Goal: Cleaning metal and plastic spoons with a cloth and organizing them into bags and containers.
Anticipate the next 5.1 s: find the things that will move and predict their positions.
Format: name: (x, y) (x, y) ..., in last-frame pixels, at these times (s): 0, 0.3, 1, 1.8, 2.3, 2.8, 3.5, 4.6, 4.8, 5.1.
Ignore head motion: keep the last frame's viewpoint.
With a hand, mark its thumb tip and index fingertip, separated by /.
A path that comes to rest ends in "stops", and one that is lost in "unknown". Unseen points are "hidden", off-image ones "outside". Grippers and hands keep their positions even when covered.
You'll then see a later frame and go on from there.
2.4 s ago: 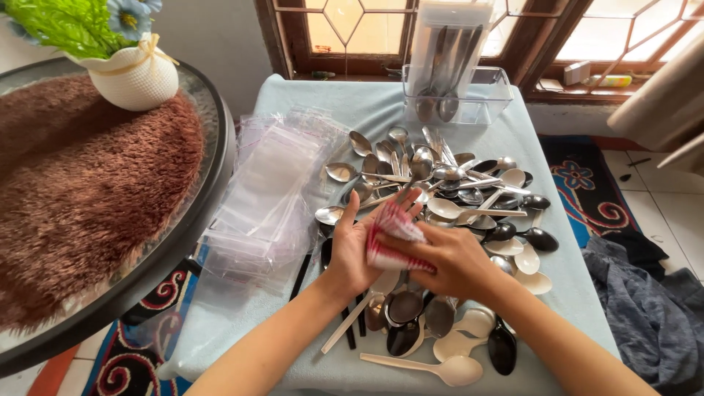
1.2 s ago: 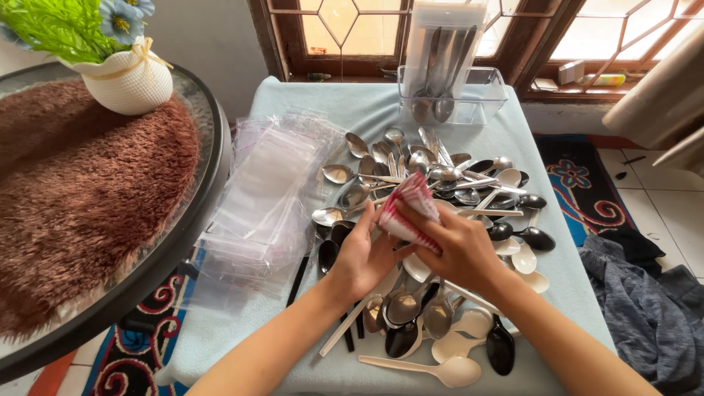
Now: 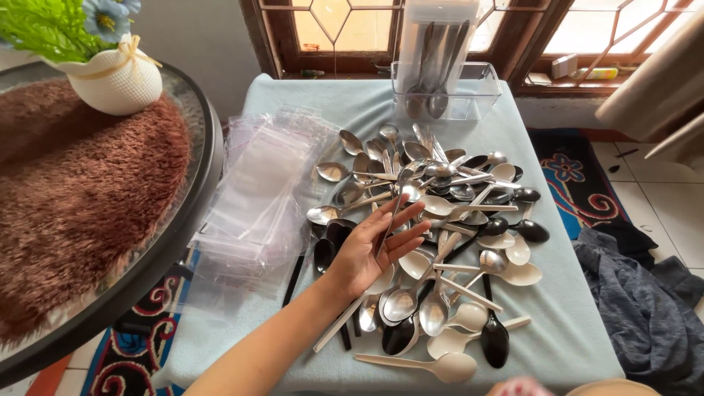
red and white checkered cloth: hidden hidden (385, 240) (408, 211) (410, 209) (414, 205) (439, 187) (424, 202) (452, 186) (417, 208)
metal spoon: (394, 209) (392, 209) (385, 199) (383, 232) (384, 232) (387, 229) (413, 208) (392, 218) (415, 210) (408, 212)
left hand: (389, 214)/(406, 193) (389, 215)/(405, 193) (363, 198)/(394, 188) (352, 193)/(400, 197) (354, 192)/(400, 194) (379, 206)/(400, 194) (390, 221)/(408, 209) (390, 223)/(407, 212) (393, 225)/(413, 212) (390, 227)/(410, 217)

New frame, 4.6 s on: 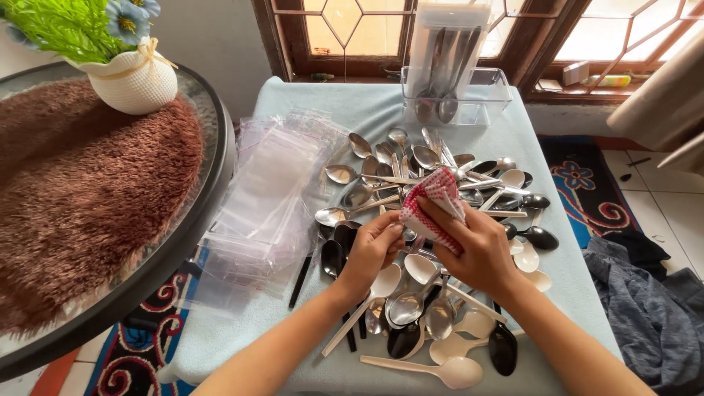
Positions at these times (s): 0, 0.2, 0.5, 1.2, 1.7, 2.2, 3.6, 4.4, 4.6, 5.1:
red and white checkered cloth: (432, 207) (461, 191) (426, 213) (434, 200) (449, 192) (452, 188) (458, 186) (457, 183) (435, 203) (427, 211)
metal spoon: (400, 222) (423, 215) (417, 217) (401, 222) (418, 222) (415, 210) (419, 212) (414, 208) (405, 208) (423, 198)
left hand: (398, 227)/(415, 217) (401, 230)/(421, 217) (399, 231)/(419, 222) (405, 226)/(408, 218) (412, 234)/(422, 215) (406, 225)/(417, 205) (409, 229)/(421, 210) (400, 226)/(415, 208) (395, 225)/(411, 207) (388, 213)/(411, 211)
right hand: (441, 237)/(428, 205) (458, 222)/(448, 184) (440, 239)/(423, 210) (442, 226)/(429, 197) (448, 222)/(438, 192) (454, 217)/(442, 183) (454, 219)/(444, 184) (456, 215)/(447, 180) (442, 231)/(429, 200) (433, 241)/(419, 206)

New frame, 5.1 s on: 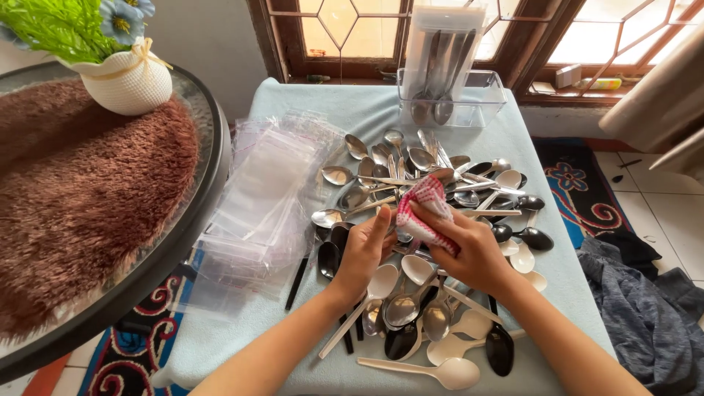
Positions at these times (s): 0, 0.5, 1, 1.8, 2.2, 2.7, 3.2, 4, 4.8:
red and white checkered cloth: (424, 211) (408, 220) (413, 218) (394, 245) (393, 245) (405, 229) (397, 238) (398, 242) (445, 198)
metal spoon: (420, 198) (422, 197) (413, 191) (409, 195) (404, 194) (414, 188) (408, 190) (407, 190) (409, 214)
left hand: (385, 213)/(408, 212) (372, 201)/(409, 214) (356, 199)/(405, 200) (351, 196)/(407, 196) (359, 201)/(408, 197) (370, 209)/(412, 203) (356, 202)/(404, 195) (356, 210)/(406, 196) (404, 231)/(417, 205)
right hand: (430, 241)/(415, 206) (421, 249)/(403, 218) (421, 249)/(404, 219) (410, 272)/(384, 245) (409, 271)/(380, 242) (417, 260)/(394, 230) (412, 266)/(386, 237) (412, 273)/(390, 245) (450, 228)/(436, 191)

